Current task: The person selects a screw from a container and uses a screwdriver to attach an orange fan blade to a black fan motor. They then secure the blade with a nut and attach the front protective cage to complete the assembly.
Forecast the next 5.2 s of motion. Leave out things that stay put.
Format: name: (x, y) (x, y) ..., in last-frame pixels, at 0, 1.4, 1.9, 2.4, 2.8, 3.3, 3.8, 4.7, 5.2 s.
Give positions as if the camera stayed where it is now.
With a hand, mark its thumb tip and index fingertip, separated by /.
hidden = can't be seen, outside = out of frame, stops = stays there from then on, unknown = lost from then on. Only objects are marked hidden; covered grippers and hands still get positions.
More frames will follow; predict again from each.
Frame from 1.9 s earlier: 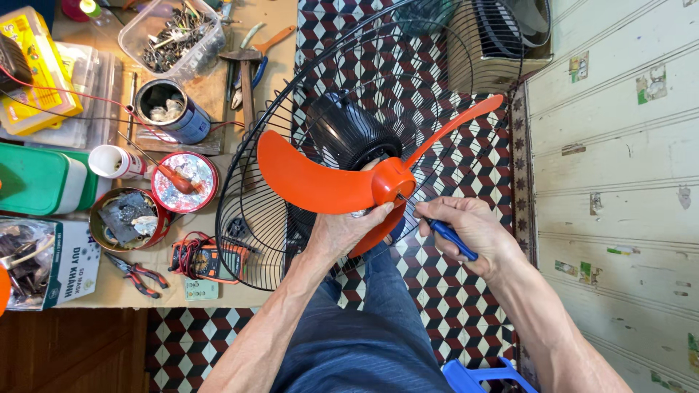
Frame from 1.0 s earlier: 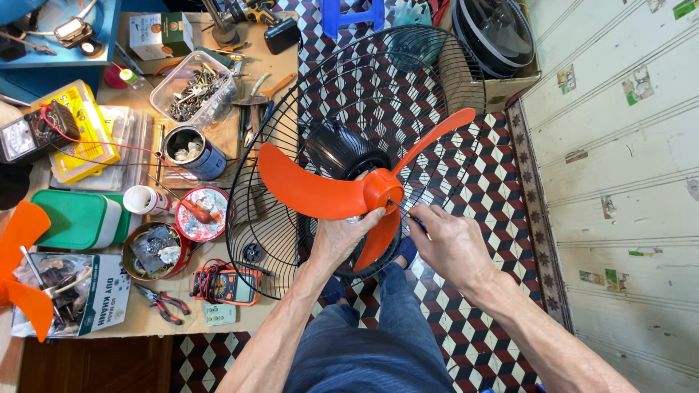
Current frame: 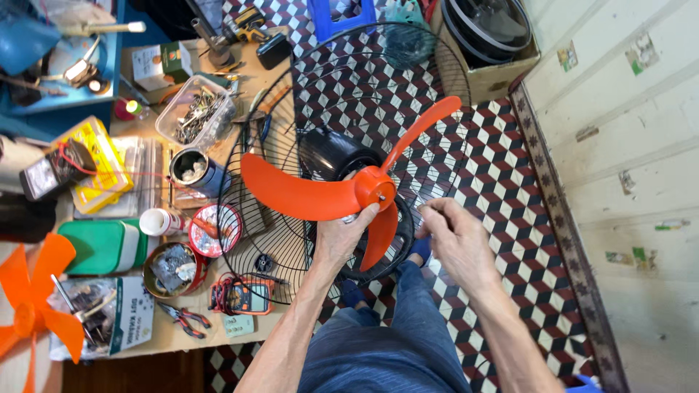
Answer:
orange three-blade fan propeller: (371, 189) (366, 180) (361, 183) (362, 209) (362, 209) (362, 209) (362, 209) (354, 181) (358, 182)
blue-handled screwdriver: hidden (395, 215) (400, 230) (293, 299) (216, 348) (236, 219) stops
black round blade nut: (264, 263) (264, 263) (264, 263) (264, 263) (264, 263) (252, 272) (231, 286) (376, 197) (380, 202)
crumpled white tissue: (348, 219) (344, 217) (339, 220) (273, 358) (219, 322) (256, 259) (192, 309) (340, 204) (342, 201)
left hand: (377, 206)/(358, 173) (366, 207)/(361, 205) (363, 206)/(355, 199) (257, 340)/(284, 329) (224, 309)/(222, 305) (251, 266)/(246, 253) (229, 295)/(210, 263) (338, 210)/(339, 173) (342, 207)/(348, 168)
right hand: (426, 212)/(420, 210) (382, 191)/(378, 197) (398, 202)/(391, 204) (279, 343)/(277, 298) (265, 348)/(267, 331) (274, 286)/(279, 256) (288, 299)/(278, 300) (353, 203)/(378, 183) (355, 211)/(380, 191)

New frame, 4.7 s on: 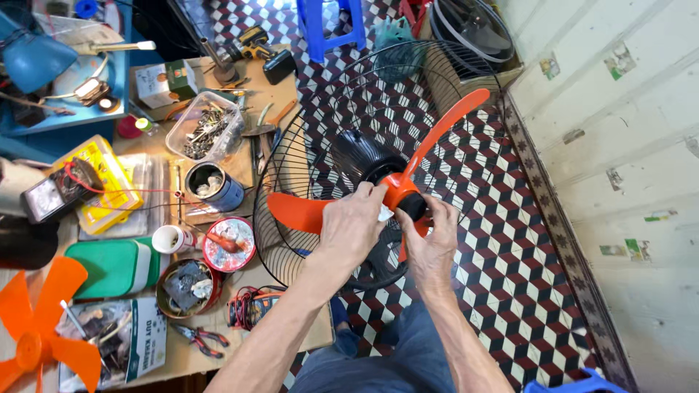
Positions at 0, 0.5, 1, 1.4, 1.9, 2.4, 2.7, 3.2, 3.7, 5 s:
orange three-blade fan propeller: (398, 190) (400, 191) (393, 192) (392, 190) (386, 185) (389, 185) (386, 185) (385, 181) (385, 180) (391, 185)
black round blade nut: (412, 206) (414, 210) (414, 208) (430, 204) (424, 206) (411, 200) (406, 200) (405, 193) (400, 190) (399, 198)
crumpled white tissue: (384, 214) (386, 212) (323, 243) (326, 227) (322, 223) (323, 224) (325, 224) (330, 205) (332, 201) (396, 152)
left hand: (382, 220)/(383, 183) (385, 218)/(391, 177) (338, 229)/(340, 232) (332, 209)/(338, 215) (329, 205)/(339, 209) (332, 206)/(339, 213) (331, 203)/(334, 223) (335, 181)/(344, 183) (336, 174)/(344, 180) (400, 145)/(389, 156)
right hand: (398, 213)/(422, 192) (399, 220)/(424, 199) (397, 219)/(419, 193) (429, 215)/(438, 194) (428, 214)/(432, 195) (398, 208)/(414, 189) (394, 212)/(408, 190) (385, 226)/(380, 210) (384, 228)/(388, 228) (386, 217)/(392, 194)

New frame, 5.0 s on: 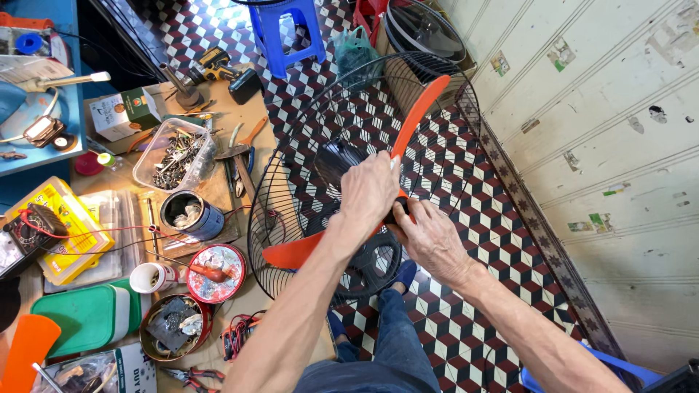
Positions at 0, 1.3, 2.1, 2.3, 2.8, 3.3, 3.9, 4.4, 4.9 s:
orange three-blade fan propeller: (393, 196) (408, 183) (420, 183) (418, 183) (415, 185) (411, 187) (406, 189) (400, 192) (390, 190)
black round blade nut: (400, 207) (413, 196) (416, 201) (415, 202) (411, 203) (410, 205) (409, 206) (405, 208) (403, 200)
crumpled white tissue: (395, 163) (373, 230) (372, 231) (369, 230) (370, 227) (371, 228) (372, 229) (369, 230) (263, 285)
left hand: (399, 156)/(387, 167) (363, 199)/(376, 214) (367, 194)/(378, 220) (366, 193)/(375, 221) (366, 191)/(373, 211) (365, 194)/(372, 215) (367, 196)/(372, 219) (366, 195)/(369, 220) (245, 248)/(260, 226)
right hand: (392, 229)/(395, 205) (399, 195)/(414, 196) (395, 212)/(413, 196) (392, 216)/(411, 196) (391, 220)/(408, 198) (392, 221)/(410, 196) (399, 224)/(410, 197) (397, 227)/(407, 196) (399, 208)/(412, 200)

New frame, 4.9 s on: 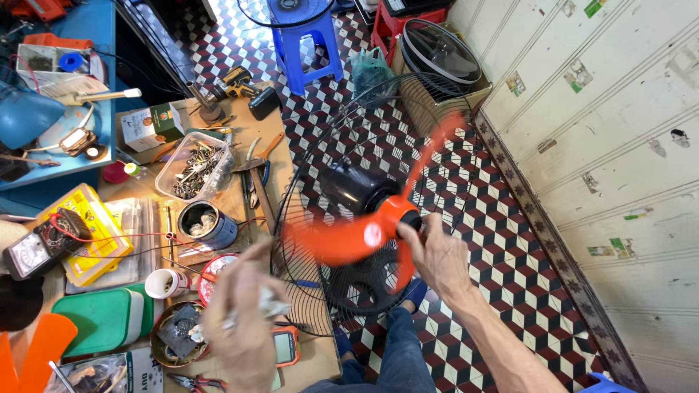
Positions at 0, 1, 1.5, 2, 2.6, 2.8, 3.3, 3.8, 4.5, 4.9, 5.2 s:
orange three-blade fan propeller: (395, 215) (398, 222) (398, 222) (425, 257) (418, 246) (417, 245) (422, 243) (426, 244) (433, 243) (429, 246) (428, 247)
black pedestal fan with rear cage: (359, 189) (346, 198) (363, 207) (371, 214) (365, 208) (359, 207) (367, 202) (364, 199) stops
black round blade nut: (411, 223) (412, 226) (412, 226) (435, 269) (430, 256) (429, 256) (433, 255) (443, 257) hidden hidden hidden
crumpled white tissue: (265, 303) hidden hidden hidden hidden hidden hidden (305, 289) (335, 196) stops
left hand: (250, 267)/(266, 244) (292, 132)/(305, 134) (344, 179)/(340, 152) (402, 303)/(389, 255) (283, 255)/(299, 235) (291, 291)/(306, 264) (307, 299)/(320, 269) (310, 280)/(320, 254) (360, 185)/(327, 171) stops
right hand: (407, 230)/(420, 222) (445, 272)/(437, 276) (434, 265)/(406, 269) (419, 252)/(398, 253) (412, 272)/(438, 236) (409, 266)/(431, 230) (444, 240)/(433, 241) (434, 268)/(451, 241) (444, 274)/(451, 256) stops

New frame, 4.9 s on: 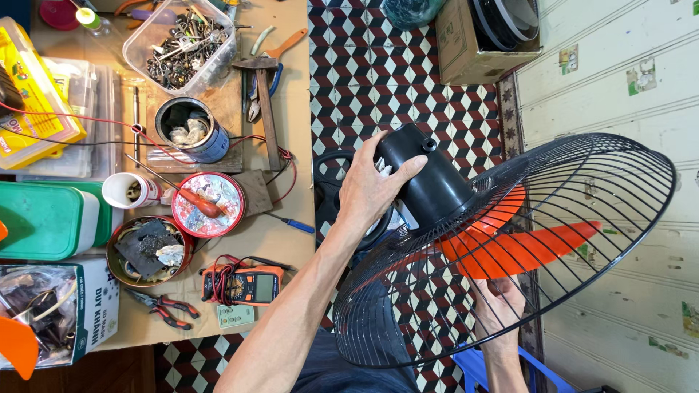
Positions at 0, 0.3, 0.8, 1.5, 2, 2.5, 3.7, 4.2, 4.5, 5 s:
orange three-blade fan propeller: (467, 242) (468, 244) (468, 246) (466, 247) (466, 246) (463, 251) (462, 258) (484, 266) (483, 263) (485, 260)
black pedestal fan with rear cage: (427, 178) (429, 179) (430, 180) (436, 190) (435, 189) (430, 188) (442, 206) stops
black round blade nut: hidden hidden hidden hidden hidden hidden (479, 280) (496, 287) (500, 278) (494, 282)
crumpled white tissue: (383, 167) (384, 168) (384, 166) (396, 173) (382, 181) (332, 248) (393, 352) (410, 356) (424, 359) (487, 377)
left hand: (423, 163)/(382, 132) (423, 165)/(382, 135) (424, 166)/(384, 134) (435, 176)/(393, 137) (421, 182)/(386, 153) (347, 217)/(329, 198) (394, 320)/(383, 303) (404, 337)/(398, 315) (440, 349)/(428, 328) (515, 365)/(505, 326)
right hand: (476, 271)/(479, 258) (475, 273)/(482, 256) (469, 272)/(478, 254) (463, 268)/(462, 257) (477, 264)/(472, 247) (528, 282)/(489, 280) (472, 290)/(481, 266) (502, 293)/(495, 283) (497, 291)/(492, 270) (497, 283)/(491, 275)

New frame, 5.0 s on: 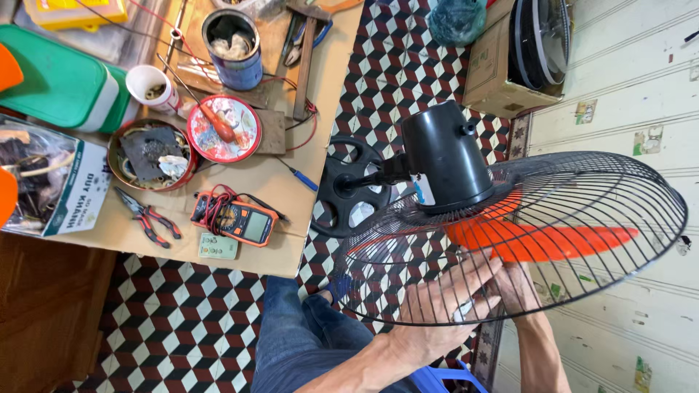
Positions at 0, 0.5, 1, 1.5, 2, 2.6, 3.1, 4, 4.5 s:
orange three-blade fan propeller: (476, 233) (468, 234) (469, 234) (473, 235) (474, 232) (472, 233) (466, 233) (471, 213) (471, 213)
black round blade nut: (481, 251) (474, 253) (473, 253) (494, 253) (494, 251) (493, 254) (474, 250) (471, 225) (471, 225)
crumpled white tissue: (463, 310) (424, 302) (393, 295) (419, 305) (417, 303) (418, 305) (417, 318) (414, 337) (418, 318)
left hand: (491, 304)/(490, 264) (390, 282)/(388, 257) (400, 294)/(399, 274) (430, 287)/(413, 269) (426, 286)/(415, 268) (425, 283)/(419, 263) (391, 285)/(399, 263) (431, 311)/(432, 314) (421, 309)/(422, 294)
right hand: (482, 260)/(478, 254) (480, 252)/(462, 249) (497, 254)/(484, 243) (485, 258)/(480, 245) (479, 258)/(483, 244) (489, 256)/(487, 240) (462, 259)/(472, 247) (491, 252)/(454, 267) (535, 308)/(496, 305)

